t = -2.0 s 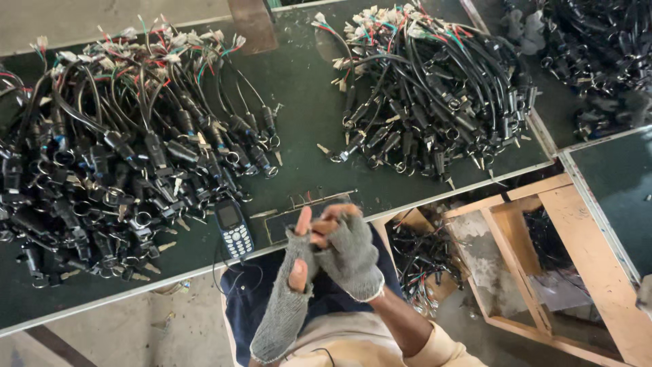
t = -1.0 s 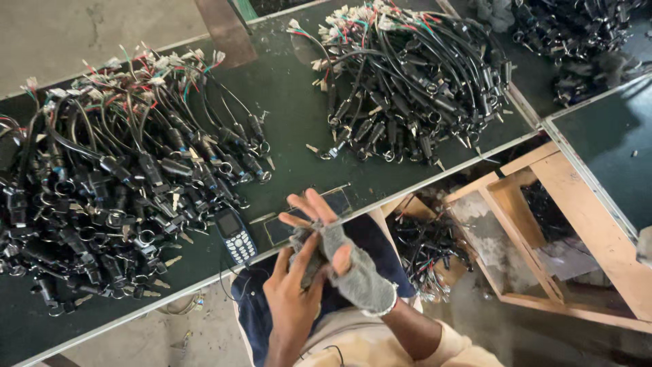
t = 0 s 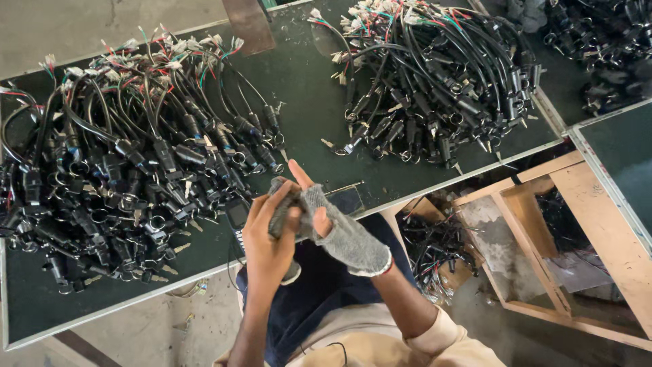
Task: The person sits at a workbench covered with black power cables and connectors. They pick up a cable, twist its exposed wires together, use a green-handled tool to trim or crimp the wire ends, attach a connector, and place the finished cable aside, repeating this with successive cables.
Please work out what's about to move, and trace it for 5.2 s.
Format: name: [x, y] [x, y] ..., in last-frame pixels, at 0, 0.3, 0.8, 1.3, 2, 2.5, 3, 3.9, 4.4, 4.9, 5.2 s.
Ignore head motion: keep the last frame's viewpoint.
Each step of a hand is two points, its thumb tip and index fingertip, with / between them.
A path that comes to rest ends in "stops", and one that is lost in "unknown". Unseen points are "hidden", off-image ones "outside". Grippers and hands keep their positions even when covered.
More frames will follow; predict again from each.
pair of grey fingerless gloves: [285, 209] [281, 200] [282, 199] [295, 216] [293, 213] [267, 196] [307, 226] [221, 174] [297, 162] [238, 227] outside
left hand: [298, 215]/[290, 190] [295, 207]/[285, 191] [295, 192]/[289, 182] [329, 230]/[323, 208] [318, 222]/[311, 212] [252, 149]/[238, 151] [338, 216]/[331, 197] [202, 156]/[191, 157] [361, 209]/[344, 149] [278, 228]/[278, 211] outside
right hand: [311, 213]/[299, 165] [286, 220]/[287, 169] [319, 247]/[322, 185] [326, 210]/[317, 173] [307, 217]/[314, 152] [315, 249]/[317, 229] [333, 234]/[327, 189] [382, 194]/[371, 181] [353, 170]/[335, 138] [342, 228]/[334, 205] [352, 225]/[338, 223]

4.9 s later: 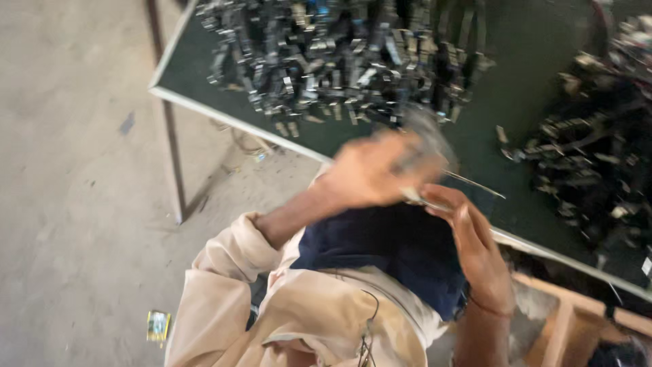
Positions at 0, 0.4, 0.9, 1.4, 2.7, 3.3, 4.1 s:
pair of grey fingerless gloves: [423, 148] [127, 34] [196, 37] [317, 185] outside outside outside
black key switch with cable and white connector: hidden hidden hidden hidden hidden [650, 150] [428, 195]
left hand: [412, 171]/[437, 159] outside [214, 37]/outside [307, 198]/[291, 174] [404, 277]/[420, 265] [422, 260]/[437, 255] [437, 191]/[447, 170]
right hand: [446, 216]/[458, 192] [467, 223]/[450, 209] [458, 231]/[443, 217] [385, 263]/[427, 226] outside [638, 139]/[638, 141] [416, 221]/[425, 211]

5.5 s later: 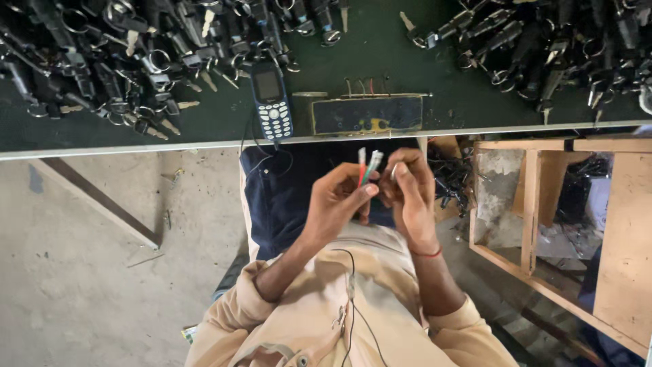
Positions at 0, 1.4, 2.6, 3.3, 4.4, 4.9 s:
left hand: [367, 185]/[372, 182] [363, 177]/[369, 175] [371, 160]/[371, 171] [364, 159]/[363, 165] stops
right hand: [401, 166]/[388, 161] [394, 167]/[387, 163] [386, 147]/[378, 153] [370, 148]/[364, 155] [375, 143]/[366, 149] [374, 151]/[369, 158]

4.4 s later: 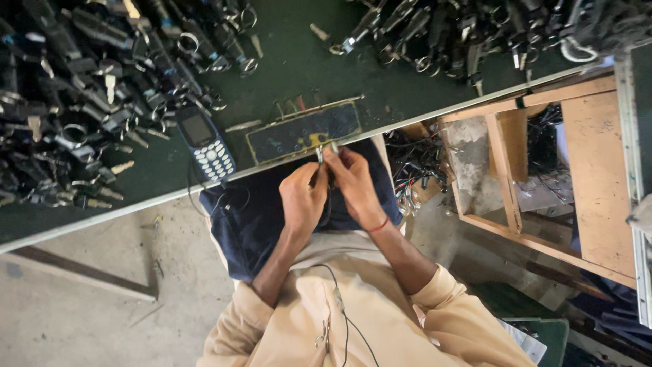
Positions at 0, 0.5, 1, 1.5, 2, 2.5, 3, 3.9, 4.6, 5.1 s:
left hand: [324, 168]/[323, 174] [325, 168]/[327, 176] [325, 167]/[326, 178] [322, 172]/[329, 175] [320, 167]/[333, 178] [325, 172]/[325, 174] [326, 165]/[328, 168] [322, 170]/[315, 181] [313, 163]/[312, 169] [309, 164]/[314, 178]
right hand: [328, 152]/[323, 159] [330, 159]/[328, 167] [330, 158]/[327, 162] [327, 158]/[326, 166] [331, 157]/[328, 167] [327, 155]/[334, 168] [329, 149]/[325, 159] [329, 153]/[328, 155] [322, 155]/[320, 155] [322, 154]/[321, 161]

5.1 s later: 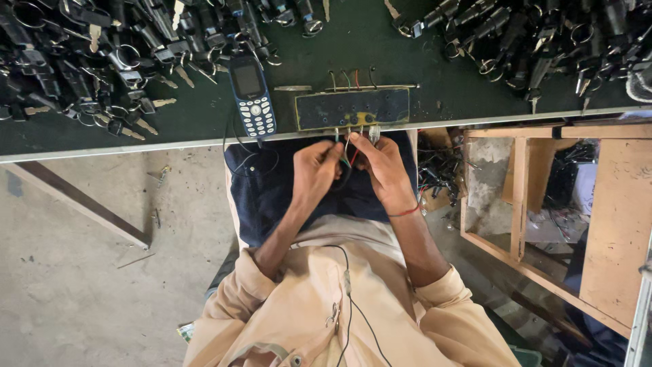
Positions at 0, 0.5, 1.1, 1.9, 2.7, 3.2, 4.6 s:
black key switch with cable and white connector: [348, 170] [353, 173] [351, 172] [350, 159] [394, 210] [397, 212] [372, 198]
left hand: [340, 144]/[341, 160] [345, 149]/[348, 164] [342, 147]/[345, 161] [348, 134]/[357, 142] [385, 215]/[398, 198] [399, 221]/[391, 207] [391, 202]/[379, 193]
right hand: [356, 137]/[353, 144] [354, 139]/[354, 144] [353, 136]/[352, 141] [361, 174]/[362, 162] [424, 224]/[422, 224] [417, 217]/[424, 217] [412, 184]/[418, 172]

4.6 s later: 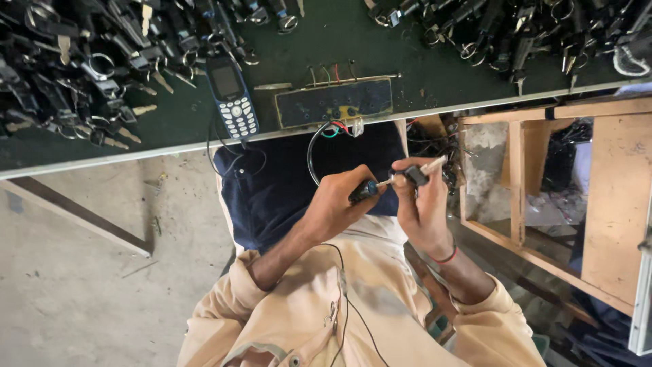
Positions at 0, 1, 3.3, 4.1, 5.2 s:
black key switch with cable and white connector: [362, 192] [186, 28] hidden hidden hidden
black key switch with cable and white connector: hidden hidden outside [364, 150] [344, 170]
left hand: [381, 195]/[369, 187] [257, 69]/[256, 11] [322, 146]/[328, 129] [363, 162]/[375, 164] [346, 171]/[350, 167]
right hand: [400, 175]/[405, 163] [620, 109]/[597, 115] outside [378, 112]/[365, 119] [352, 156]/[348, 158]

